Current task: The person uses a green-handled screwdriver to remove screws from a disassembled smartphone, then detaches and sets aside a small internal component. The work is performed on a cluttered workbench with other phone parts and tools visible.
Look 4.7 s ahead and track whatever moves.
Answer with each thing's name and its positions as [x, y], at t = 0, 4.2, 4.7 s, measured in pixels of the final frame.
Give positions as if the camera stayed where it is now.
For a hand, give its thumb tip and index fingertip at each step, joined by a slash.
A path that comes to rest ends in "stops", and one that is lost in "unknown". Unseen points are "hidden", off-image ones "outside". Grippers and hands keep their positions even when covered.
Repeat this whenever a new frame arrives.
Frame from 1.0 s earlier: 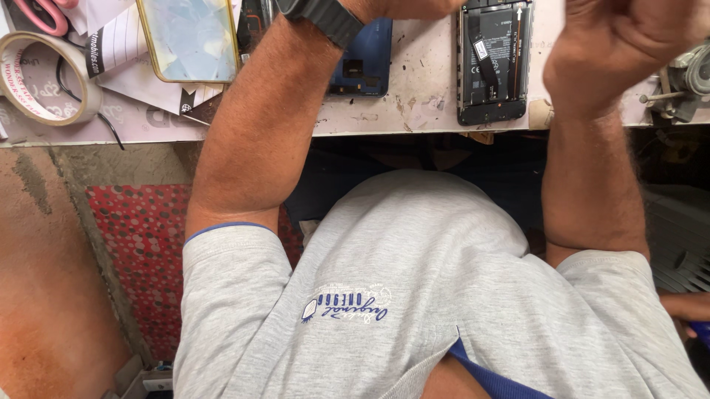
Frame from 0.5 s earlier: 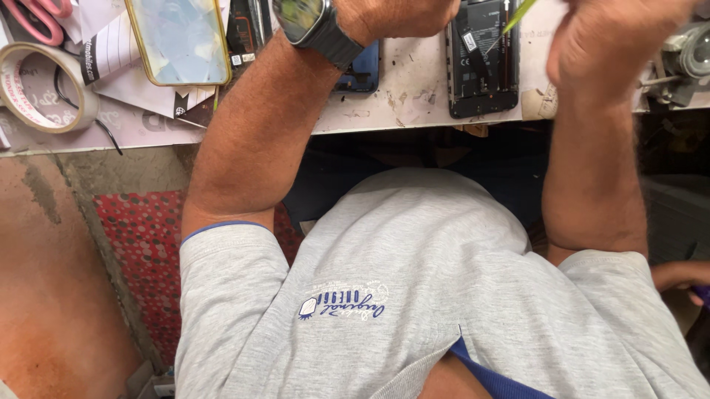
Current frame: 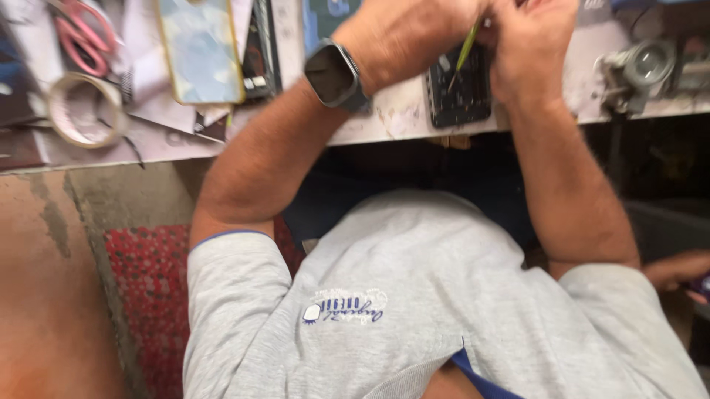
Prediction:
green-handled screwdriver: [468, 45] [504, 21] outside
right hand: [491, 2]/[497, 0] outside [680, 19]/[644, 14]

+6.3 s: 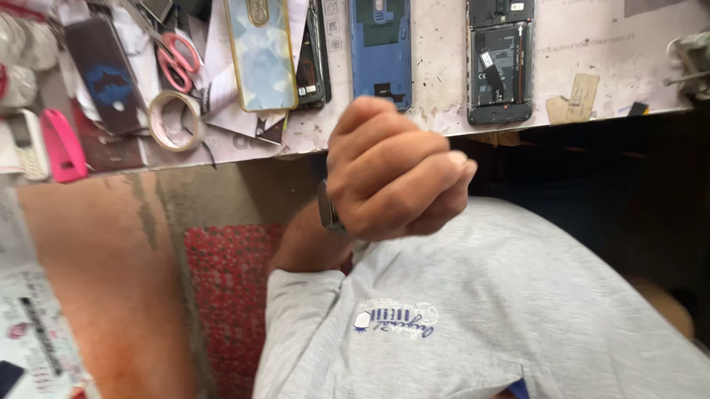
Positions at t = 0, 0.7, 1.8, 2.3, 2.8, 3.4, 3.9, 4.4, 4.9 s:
left hand: [472, 159]/[459, 164] outside outside [448, 20]/[456, 5] [455, 28]/[463, 15] [465, 0]/outside [461, 10]/outside [462, 19]/outside [460, 24]/outside
right hand: [667, 23]/[645, 13] outside outside outside unknown

